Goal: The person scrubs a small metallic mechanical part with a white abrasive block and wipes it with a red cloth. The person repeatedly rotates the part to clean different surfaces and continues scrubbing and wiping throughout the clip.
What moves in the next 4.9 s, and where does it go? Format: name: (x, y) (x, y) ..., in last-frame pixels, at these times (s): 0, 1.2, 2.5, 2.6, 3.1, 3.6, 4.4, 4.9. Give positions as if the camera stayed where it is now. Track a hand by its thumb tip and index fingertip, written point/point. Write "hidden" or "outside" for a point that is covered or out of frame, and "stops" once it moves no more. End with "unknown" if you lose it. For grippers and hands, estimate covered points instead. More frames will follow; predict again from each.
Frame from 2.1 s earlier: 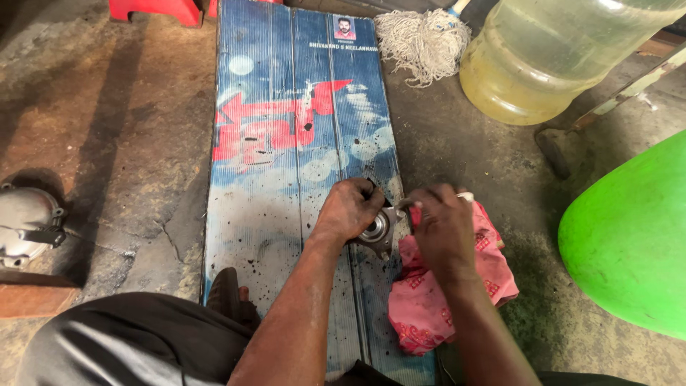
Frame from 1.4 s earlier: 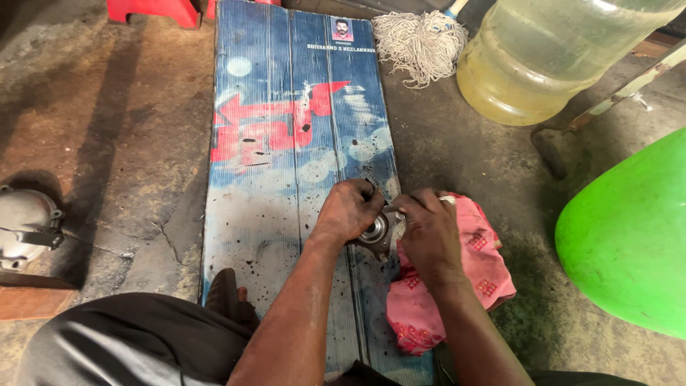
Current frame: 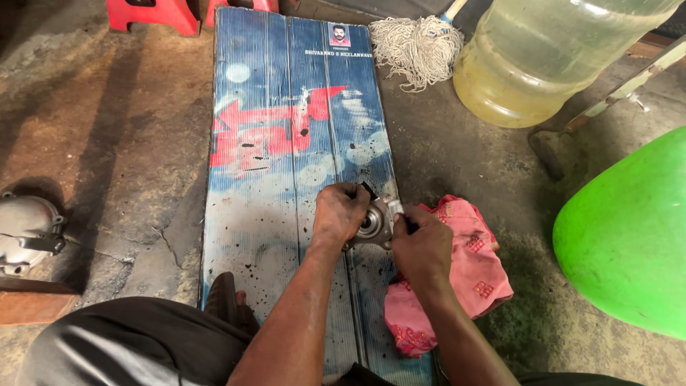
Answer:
metal wheel hub with studs: (370, 223) (364, 271) (358, 240) (363, 238) (363, 266) (344, 222) (374, 269) (365, 246)
white abrasive block: (396, 209) (423, 192) stops
red cloth: (448, 277) (389, 297) (416, 263) (439, 256) (392, 275) (383, 256) (400, 290) (411, 297)
left hand: (364, 191)/(364, 204) (366, 226)/(360, 233) (332, 196)/(351, 207) (332, 197)/(352, 211) (348, 213)/(360, 215) (320, 205)/(335, 213) (367, 224)/(368, 238) (333, 202)/(355, 212)
right hand: (397, 217)/(398, 209) (381, 258)/(386, 237) (425, 235)/(411, 244) (489, 200)/(468, 211) (391, 254)/(374, 214) (363, 293)/(356, 284) (396, 236)/(394, 237) (437, 281)/(426, 267)

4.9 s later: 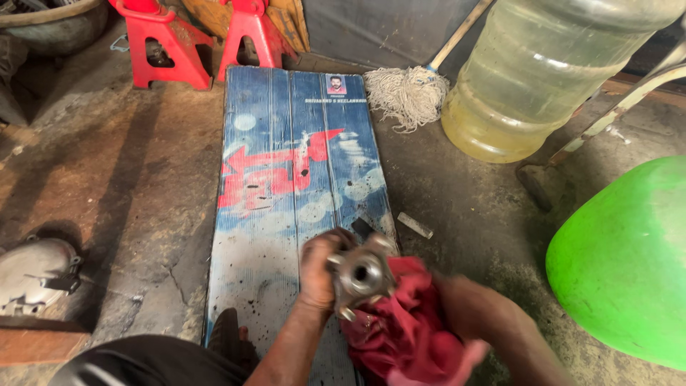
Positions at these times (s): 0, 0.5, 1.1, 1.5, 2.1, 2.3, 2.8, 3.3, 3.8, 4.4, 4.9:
metal wheel hub with studs: (361, 277) (367, 253) (354, 257) (349, 252) (354, 253) (352, 253) (353, 256) (350, 253) (351, 253) (354, 253) (347, 248)
white abrasive block: (415, 225) (417, 222) (378, 220) (362, 220) (366, 224) (362, 225) (361, 228) (353, 234) (352, 235) (364, 229) (345, 235)
red cloth: (407, 327) (377, 341) stops
left hand: (330, 236)/(352, 245) (358, 245)/(358, 239) (319, 239)/(348, 232) (315, 234)/(344, 231) (318, 232)/(350, 233) (317, 231)/(348, 230) (320, 231)/(351, 231) (317, 230)/(347, 231) (319, 229)/(348, 229) (321, 229)/(349, 231) (315, 221)/(345, 223)
right hand: (434, 311)/(423, 297) (429, 227)/(433, 217) (371, 227)/(375, 226) (356, 233)/(365, 229) (361, 232)/(369, 228) (356, 234)/(364, 231) (353, 237)/(361, 234) (348, 244)/(360, 243) (350, 240)/(363, 242) (355, 234)/(369, 243) (342, 240)/(359, 247)

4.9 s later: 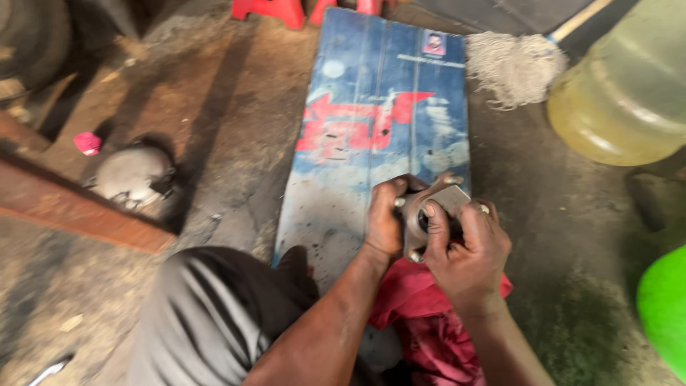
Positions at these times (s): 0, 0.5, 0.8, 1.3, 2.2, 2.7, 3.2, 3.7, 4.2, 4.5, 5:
white abrasive block: (446, 199) (437, 205) (452, 197) (446, 200) (447, 206) (443, 208) (444, 206) (451, 205) (432, 213) (450, 200) (432, 210)
right hand: (431, 206)/(448, 217) (428, 211)/(439, 214) (435, 204)/(448, 215) (430, 206)/(444, 213) (432, 215)/(438, 204) (431, 214)/(438, 216) (433, 212)/(439, 206) (438, 211)/(445, 211) (426, 224)/(424, 219) (435, 207)/(444, 213) (424, 221)/(429, 222)

